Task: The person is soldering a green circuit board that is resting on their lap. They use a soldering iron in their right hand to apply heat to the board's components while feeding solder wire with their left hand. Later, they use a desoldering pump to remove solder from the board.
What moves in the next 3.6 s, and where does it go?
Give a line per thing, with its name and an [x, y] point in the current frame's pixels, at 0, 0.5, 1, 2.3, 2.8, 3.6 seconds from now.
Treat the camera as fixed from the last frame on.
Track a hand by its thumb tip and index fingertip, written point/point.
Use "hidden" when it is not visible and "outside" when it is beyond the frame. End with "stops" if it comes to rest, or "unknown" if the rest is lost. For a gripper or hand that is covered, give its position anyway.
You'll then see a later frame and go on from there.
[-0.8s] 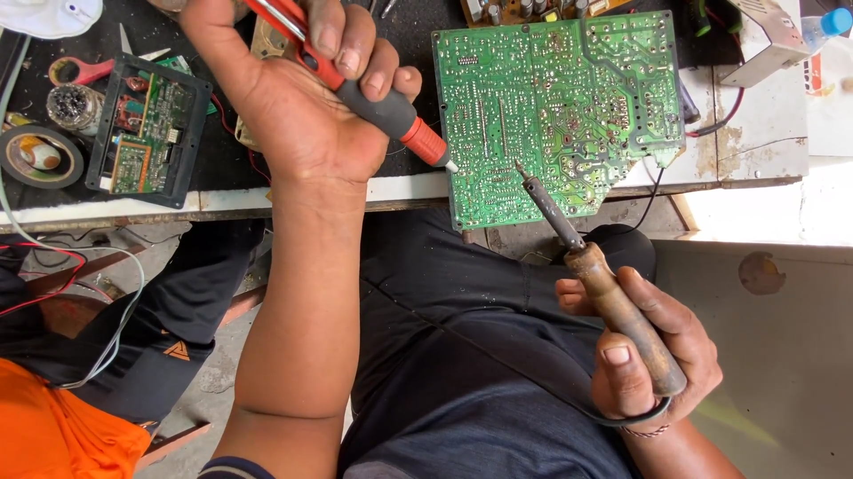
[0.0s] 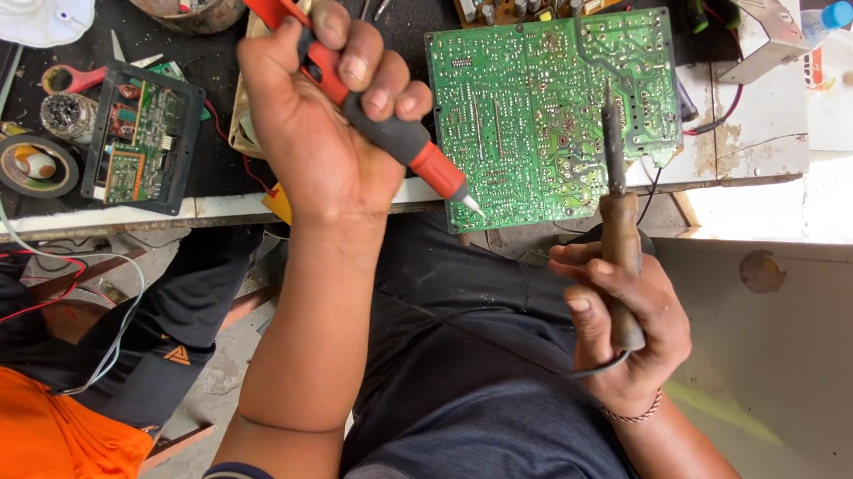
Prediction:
red and black desoldering pump: [363, 106] [396, 127] [395, 121] [396, 73] [395, 75] [405, 70]
soldering iron with wooden handle: [618, 224] [579, 188] [586, 184] [542, 230] [530, 234] [529, 237]
left hand: [297, 28]/[335, 44] [336, 55]/[389, 94] [334, 49]/[390, 87] [381, 43]/[388, 39] [378, 47]/[385, 39] [389, 38]/[396, 21]
right hand: [574, 296]/[595, 273] [517, 252]/[557, 254] [525, 244]/[560, 251] [542, 261]/[555, 217] [528, 269]/[543, 223] [528, 272]/[543, 225]

